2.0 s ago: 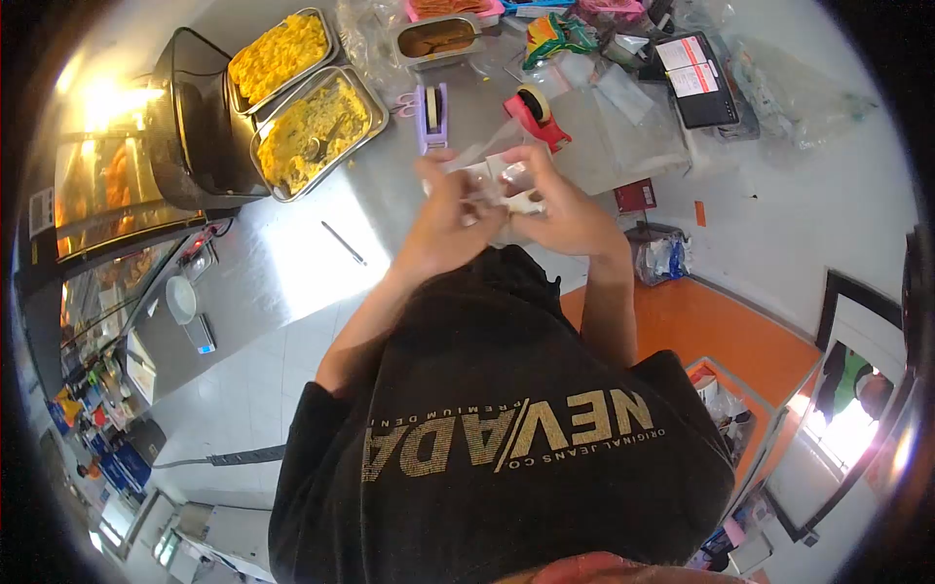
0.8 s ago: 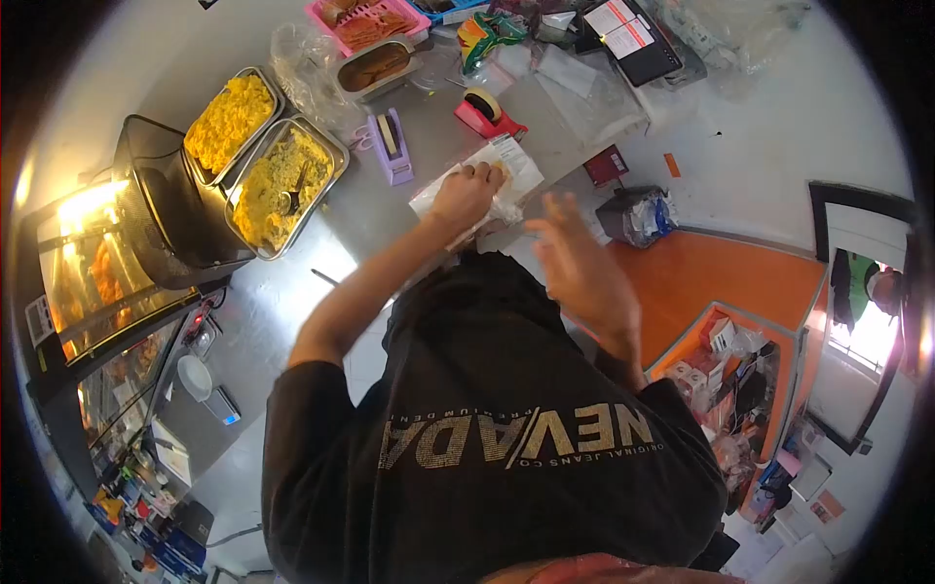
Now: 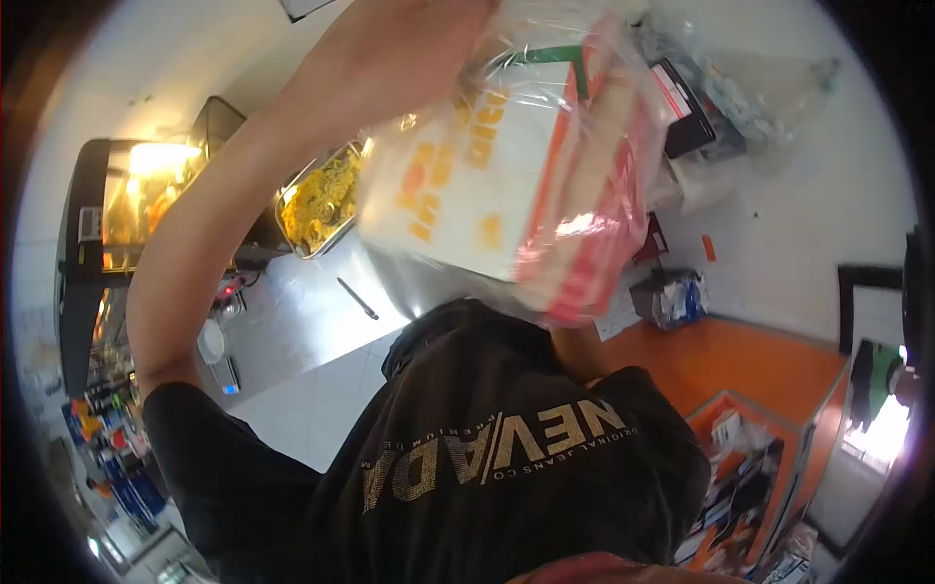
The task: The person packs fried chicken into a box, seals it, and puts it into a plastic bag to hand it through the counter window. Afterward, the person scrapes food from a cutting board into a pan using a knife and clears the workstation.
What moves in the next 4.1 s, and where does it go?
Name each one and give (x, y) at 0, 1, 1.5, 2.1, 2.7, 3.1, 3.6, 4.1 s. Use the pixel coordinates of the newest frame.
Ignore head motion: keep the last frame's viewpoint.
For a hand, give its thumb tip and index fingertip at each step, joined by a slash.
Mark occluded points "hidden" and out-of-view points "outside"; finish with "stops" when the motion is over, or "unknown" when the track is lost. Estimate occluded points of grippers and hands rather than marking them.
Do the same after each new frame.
bagged stack of printed food boxes: (504, 175) (493, 249) (493, 247) (478, 217) (480, 217) (483, 218) (479, 208) (474, 217)
thin white cable tie: hidden hidden hidden hidden (597, 70) (583, 91) (534, 162) (482, 240)
left hand: (465, 53)/(465, 22) (485, 255)/(479, 247) (487, 241)/(482, 239) (472, 223)/(467, 214) (467, 225)/(467, 217) (467, 230)/(466, 216) (466, 221)/(463, 204) (466, 240)/(465, 228)
right hand: (511, 243)/(522, 213) (539, 180)/(538, 188) (572, 58)/(572, 54) (557, 72)/(560, 74) (595, 55)/(586, 55) (590, 94)/(586, 99) (469, 235)/(460, 237) (481, 242)/(478, 242)

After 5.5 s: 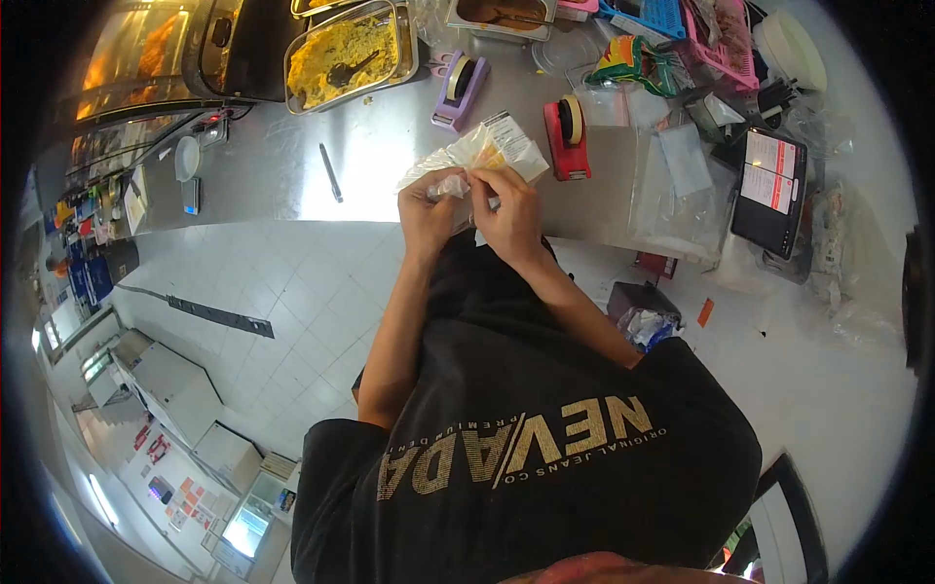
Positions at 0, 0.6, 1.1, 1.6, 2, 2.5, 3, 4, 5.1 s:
clear plastic carrier bag: hidden hidden hidden hidden (743, 281) (765, 302) (781, 385) (524, 326) (625, 368)
left hand: (452, 193)/(463, 173) (445, 183)/(460, 183) (461, 181)/(458, 170) (716, 333)/(722, 325) (739, 288)/(747, 284) (731, 292)/(735, 288) (734, 301)/(743, 297) (408, 340)/(495, 269) (599, 334)/(615, 301)
right hand: (473, 182)/(476, 172) (480, 173)/(486, 167) (501, 180)/(508, 168) (754, 292)/(757, 285) (749, 282)/(747, 274) (754, 332)/(754, 325) (787, 404)/(777, 405) (679, 323)/(661, 306) (702, 399)/(702, 367)

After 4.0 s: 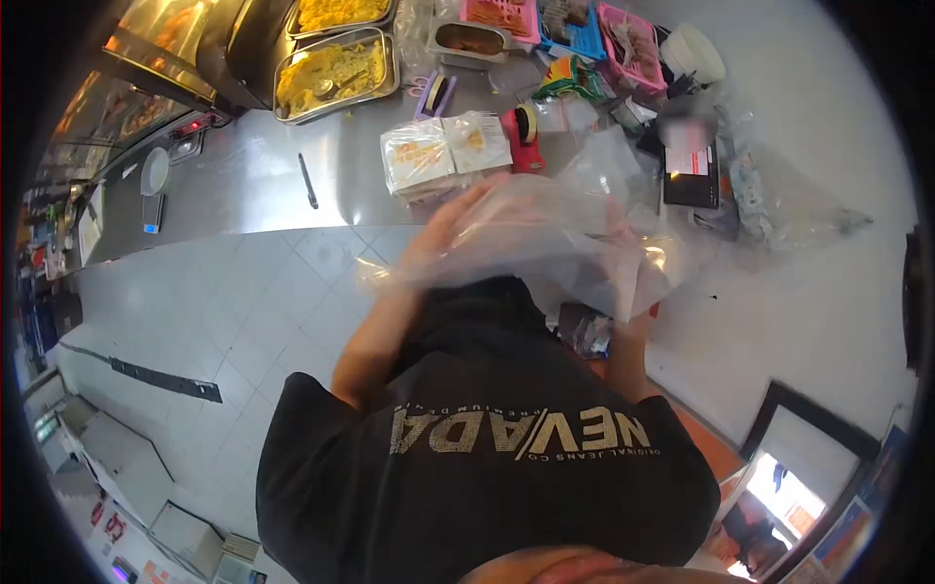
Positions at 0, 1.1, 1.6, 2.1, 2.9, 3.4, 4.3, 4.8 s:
clear plastic carrier bag: (533, 241) (617, 291) (622, 331) (474, 308) (429, 383) (353, 385) (323, 339) (334, 323)
left hand: (459, 211)/(511, 180) (595, 238)/(594, 233) (584, 289)/(584, 287) (481, 313)/(477, 312) (354, 298)/(335, 293) (362, 385)/(381, 336) (264, 330)/(282, 320) (257, 285)/(265, 287)
right hand: (650, 232)/(633, 223) (687, 318)/(677, 289) (687, 369)/(679, 365) (474, 343)/(483, 343) (519, 451)/(511, 457) (349, 417)/(358, 430) (387, 394)/(397, 399) (369, 383)/(385, 374)

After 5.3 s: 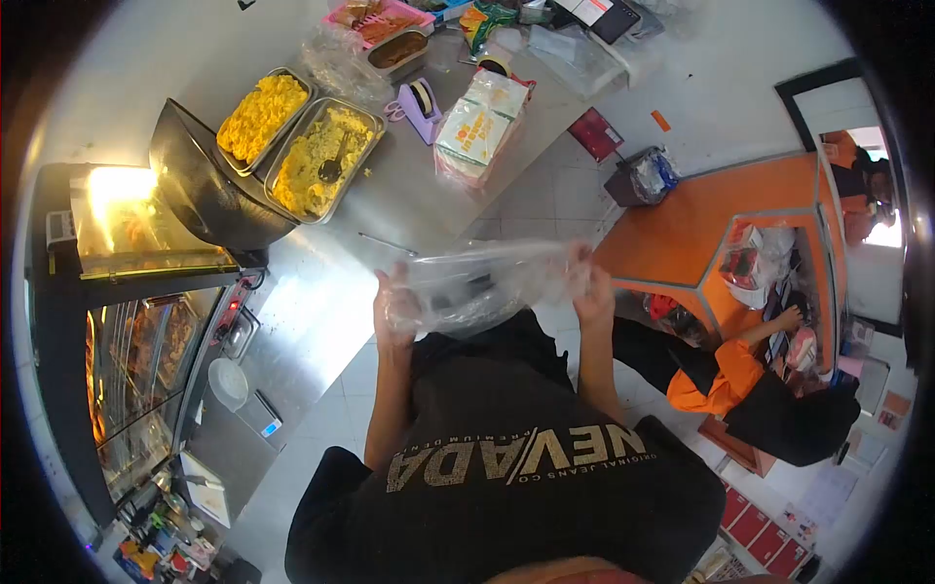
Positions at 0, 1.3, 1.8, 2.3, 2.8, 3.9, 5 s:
bagged stack of printed food boxes: (482, 126) (479, 127) (499, 120) (479, 29) (469, 182) (450, 174) (439, 165)
clear plastic carrier bag: (485, 285) (504, 198) (514, 200) (497, 156) (430, 218) (453, 149) (452, 149)
left hand: (375, 279)/(391, 265) (450, 253)/(427, 199) (478, 254)/(451, 187) (464, 154)/(442, 93) (415, 217)/(372, 165) (433, 197)/(382, 128) (359, 136)/(360, 105)
right hand: (594, 256)/(587, 246) (493, 110)/(479, 105) (495, 102)/(499, 98) outside (470, 153)/(479, 150) (441, 175)/(451, 162) (544, 116)/(559, 79)

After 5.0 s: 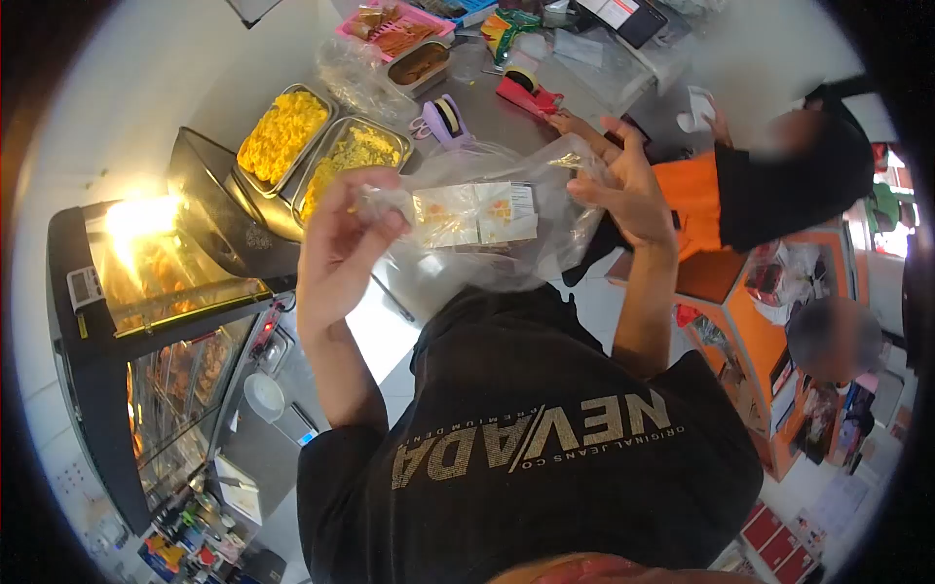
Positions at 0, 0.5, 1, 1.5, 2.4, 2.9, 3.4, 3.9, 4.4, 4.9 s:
bagged stack of printed food boxes: (473, 216) (453, 226) (428, 238) (585, 268) (706, 260) (713, 263) (826, 291) (897, 276) (888, 241) (881, 218)
clear plastic carrier bag: (489, 219) (480, 268) (443, 228) (607, 265) (721, 261) (725, 264) (847, 306) (908, 288) (898, 245) (889, 217)
left hand: (394, 217)/(391, 179) (462, 240)/(432, 155) (346, 220)/(370, 219) (516, 219)/(548, 233) (625, 211)/(643, 231) (636, 214)/(649, 235) (772, 223)/(776, 255) (859, 299)/(870, 257) unknown
right hand: (582, 171)/(596, 124) (463, 236)/(474, 170) (537, 229)/(534, 156) (721, 337)/(729, 254) (820, 324)/(828, 285) (824, 328)/(835, 292) unknown

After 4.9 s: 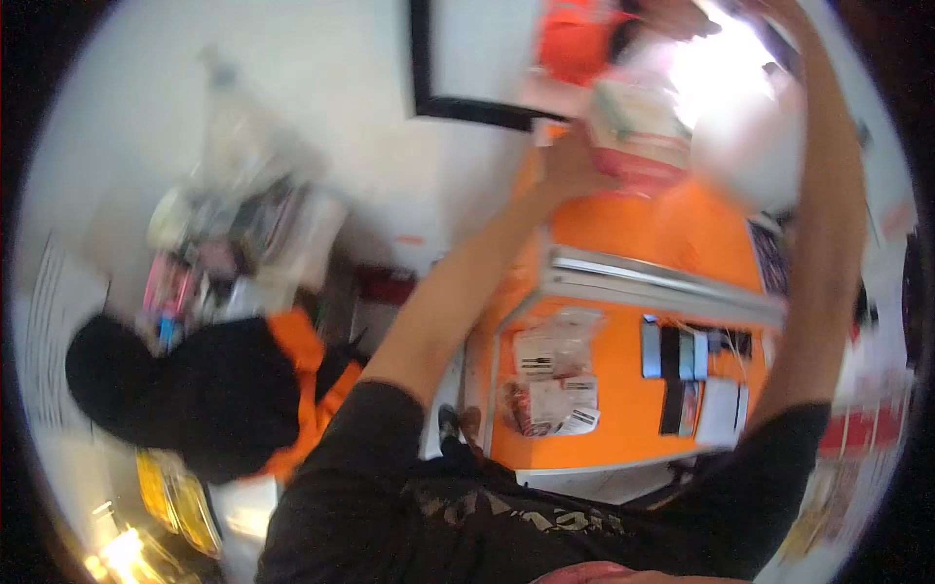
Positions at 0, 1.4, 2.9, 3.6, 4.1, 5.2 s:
dark transparent food warmer lid: (161, 544) (161, 544) (161, 507) (183, 531) stops
pen: (252, 569) (252, 569) (252, 569) (239, 575) outside hidden
left hand: (626, 184)/(597, 121) (251, 572)/(246, 578) (180, 535)/(165, 539) outside outside outside
right hand: outside (191, 479)/(199, 469) (164, 489)/(174, 478) (251, 565)/(251, 555) outside outside

